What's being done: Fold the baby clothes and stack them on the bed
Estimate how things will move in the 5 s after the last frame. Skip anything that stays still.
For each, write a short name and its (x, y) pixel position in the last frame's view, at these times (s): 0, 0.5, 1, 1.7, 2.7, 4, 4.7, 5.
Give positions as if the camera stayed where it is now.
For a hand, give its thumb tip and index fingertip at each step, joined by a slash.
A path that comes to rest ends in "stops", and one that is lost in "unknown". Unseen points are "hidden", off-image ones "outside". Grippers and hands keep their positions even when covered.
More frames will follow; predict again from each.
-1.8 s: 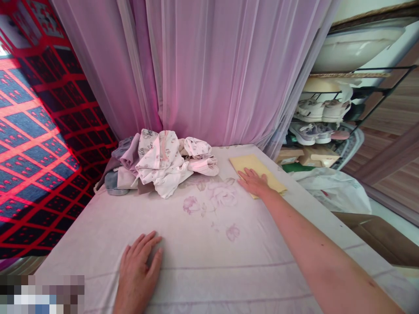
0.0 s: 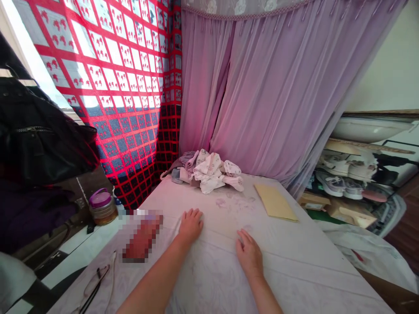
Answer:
red smartphone: (143, 238) (143, 238) (145, 234) hidden (147, 224) hidden (189, 228) (189, 228)
white baby shirt with cartoon print: (209, 168) (209, 168) (209, 168) (209, 168) (209, 168) (220, 177) (229, 207) (224, 208)
left hand: (201, 222)/(203, 214) (178, 229)/(177, 219) (157, 231)/(148, 223) unknown
right hand: (240, 240)/(236, 232) (240, 242)/(233, 238) (240, 242)/(233, 239) (240, 242)/(234, 239) (239, 241)/(233, 238) (251, 229)/(246, 226) (239, 207)/(234, 209) (242, 213)/(237, 211)

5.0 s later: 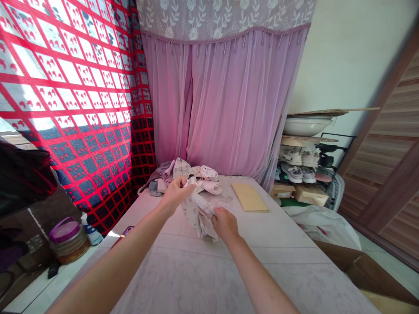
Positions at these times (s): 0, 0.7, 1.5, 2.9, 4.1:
white baby shirt with cartoon print: (200, 213) (223, 213) (216, 215) (218, 229) (215, 242)
left hand: (197, 185)/(184, 185) (184, 188)/(187, 185) (223, 233)/(222, 237) (172, 211)/(171, 212) (179, 213)/(173, 209)
right hand: (216, 214)/(212, 213) (251, 177)/(247, 177) (265, 202)/(260, 200) (239, 186)/(238, 187) (255, 235)/(264, 235)

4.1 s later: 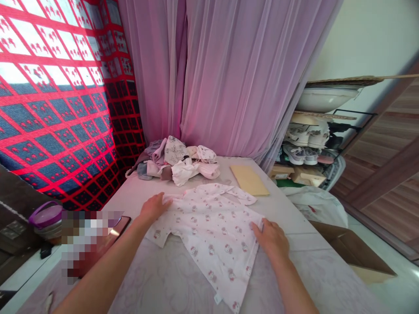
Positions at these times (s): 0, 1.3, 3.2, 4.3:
white baby shirt with cartoon print: (211, 229) (201, 207) (212, 204) (210, 202)
left hand: (170, 201)/(165, 196) (176, 184)/(170, 178) (176, 196)/(166, 188) (175, 199)/(168, 194)
right hand: (254, 222)/(262, 220) (243, 205)/(239, 202) (250, 198)/(250, 194) (254, 218)/(246, 214)

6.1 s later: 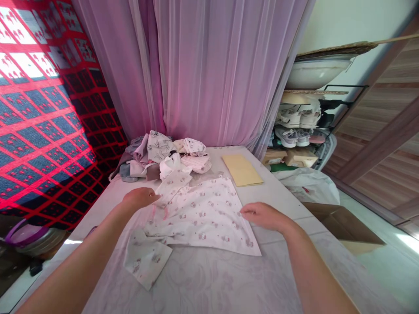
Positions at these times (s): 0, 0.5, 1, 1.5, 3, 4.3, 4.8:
white baby shirt with cartoon print: (200, 216) (200, 218) (198, 215) (196, 212) (195, 209) (192, 221) (197, 219)
left hand: (161, 197)/(154, 200) (165, 187)/(162, 189) (167, 197)/(163, 182) (151, 231)/(148, 229) (148, 191)/(146, 190) (141, 230)/(143, 229) (155, 225)/(161, 229)
right hand: (244, 215)/(241, 218) (228, 181)/(226, 180) (227, 191)/(226, 181) (215, 245)/(211, 236) (218, 238)/(214, 236) (240, 228)/(239, 227) (243, 218)/(247, 222)

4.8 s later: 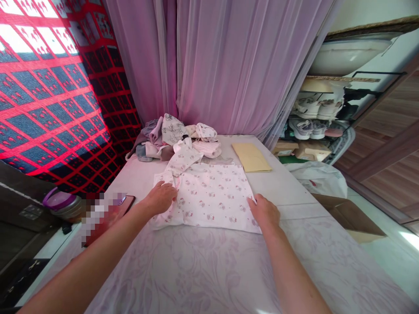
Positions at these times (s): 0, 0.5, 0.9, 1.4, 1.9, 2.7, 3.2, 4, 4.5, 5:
left hand: (170, 198)/(175, 202) (190, 187)/(189, 179) (188, 189)/(184, 179) (186, 182)/(188, 177) (194, 187)/(192, 177) (206, 222)/(206, 214) (195, 227)/(193, 230) (196, 227)/(196, 229) (200, 234)/(204, 218) (199, 234)/(204, 222)
right hand: (249, 198)/(253, 202) (242, 175)/(246, 180) (241, 170)/(243, 171) (216, 180)/(215, 172) (235, 192)/(237, 183) (229, 209)/(229, 197) (234, 213)/(231, 208) (218, 227)/(216, 233) (205, 232)/(203, 213) (241, 211)/(240, 202)

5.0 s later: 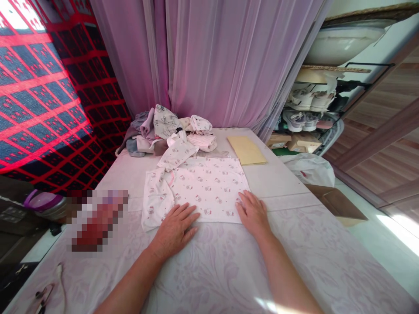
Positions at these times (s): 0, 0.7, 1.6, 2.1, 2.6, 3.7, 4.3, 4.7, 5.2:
left hand: (196, 229)/(200, 216) (163, 163)/(160, 159) unknown
right hand: (237, 204)/(236, 195) (235, 163)/(238, 164) (232, 161)/(234, 155) (233, 165)/(233, 161) (233, 165)/(233, 161) (226, 173)/(223, 170) (241, 209)/(236, 204) (249, 207)/(239, 207) (249, 215)/(241, 219)

